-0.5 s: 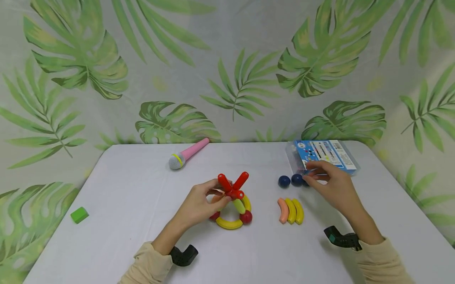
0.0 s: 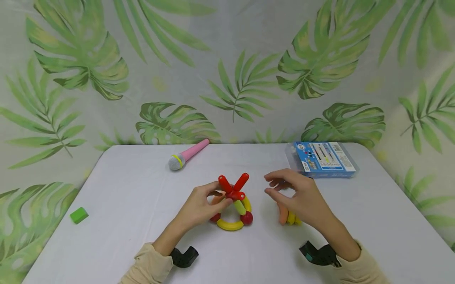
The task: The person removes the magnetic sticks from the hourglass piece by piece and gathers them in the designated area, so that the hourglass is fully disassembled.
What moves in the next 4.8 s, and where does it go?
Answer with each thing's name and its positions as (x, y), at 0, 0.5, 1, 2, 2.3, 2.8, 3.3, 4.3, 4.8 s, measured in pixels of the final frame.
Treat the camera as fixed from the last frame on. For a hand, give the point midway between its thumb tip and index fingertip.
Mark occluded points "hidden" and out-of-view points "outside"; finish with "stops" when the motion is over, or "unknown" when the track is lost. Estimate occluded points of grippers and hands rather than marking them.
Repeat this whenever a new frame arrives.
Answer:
red magnetic stick: (238, 195) (242, 198) (247, 197) (283, 224) (287, 240) (288, 245) stops
red magnetic stick: (242, 181) (242, 181) (242, 181) (242, 181) (242, 181) (242, 181) (242, 181) (242, 181) (249, 196)
right hand: (268, 186) (247, 201) (253, 200) (286, 221) (288, 233) (287, 235) (288, 239) (250, 182) (251, 198)

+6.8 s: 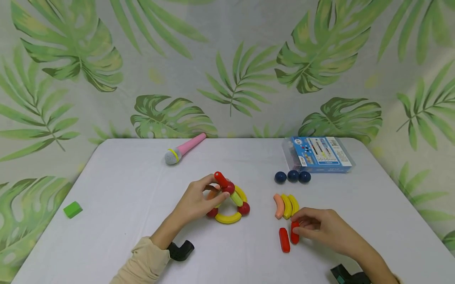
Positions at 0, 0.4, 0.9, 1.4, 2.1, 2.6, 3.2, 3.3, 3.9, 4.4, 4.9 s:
red magnetic stick: (221, 179) (221, 179) (221, 179) (221, 179) (221, 179) (221, 179) (226, 179) (228, 179) (244, 190) (268, 197) (300, 219)
right hand: (293, 225) (294, 229) (294, 231) (295, 235) (289, 216) (248, 187) (228, 180) (231, 180) (250, 191) (274, 197) (302, 214)

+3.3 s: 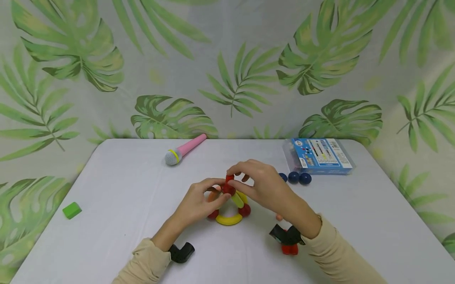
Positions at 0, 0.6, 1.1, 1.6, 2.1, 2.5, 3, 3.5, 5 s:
red magnetic stick: (230, 180) (246, 191) (270, 198) (302, 221) (303, 236) (303, 241) (303, 242) (301, 242) (301, 237)
red magnetic ball: (228, 189) (229, 190) (226, 186) (226, 186) (226, 186) (226, 186) (226, 186) (226, 186) (234, 197)
left hand: (232, 189) (235, 190) (230, 186) (230, 186) (230, 186) (230, 186) (230, 186) (230, 186) (231, 207)
right hand: (232, 181) (252, 193) (275, 198) (303, 216) (303, 227) (302, 232) (303, 237) (300, 235) (243, 196)

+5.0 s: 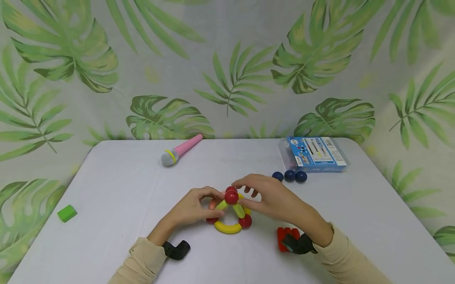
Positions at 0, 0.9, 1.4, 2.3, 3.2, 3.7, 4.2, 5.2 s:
red magnetic ball: (231, 196) (233, 197) (232, 196) (237, 190) (255, 186) (288, 177) (308, 171) (312, 175)
left hand: (228, 206) (221, 208) (221, 207) (221, 206) stops
right hand: (239, 195) (235, 199) (233, 198) (239, 193) (257, 189) (290, 179) (309, 171) (315, 176)

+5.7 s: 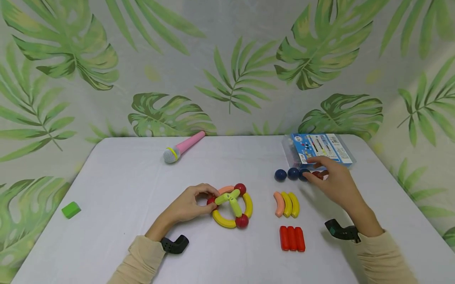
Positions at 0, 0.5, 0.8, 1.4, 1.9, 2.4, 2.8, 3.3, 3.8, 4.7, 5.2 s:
light green magnetic stick: (235, 194) (238, 198) (238, 200) (240, 198) (247, 186) (276, 184) (300, 203) (310, 234) (308, 241) stops
right hand: (307, 169) (260, 184) (244, 197) (244, 201) (250, 188) (276, 183) (299, 201) (307, 234) (306, 239) (264, 206) (228, 200)

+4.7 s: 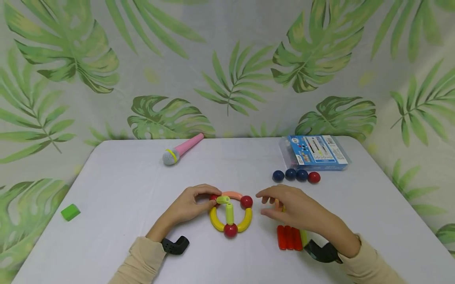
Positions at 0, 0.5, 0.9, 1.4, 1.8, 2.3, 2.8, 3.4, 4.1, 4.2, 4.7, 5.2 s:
light green magnetic stick: (223, 200) (222, 200) (224, 199) (243, 183) (273, 199) (307, 216) (313, 237) (312, 237) (312, 239) (312, 239) hidden hidden
right hand: (262, 206) (227, 200) (227, 199) (252, 184) (278, 195) (310, 209) (311, 226) (312, 232) (300, 215) (291, 211) (238, 204) (232, 209)

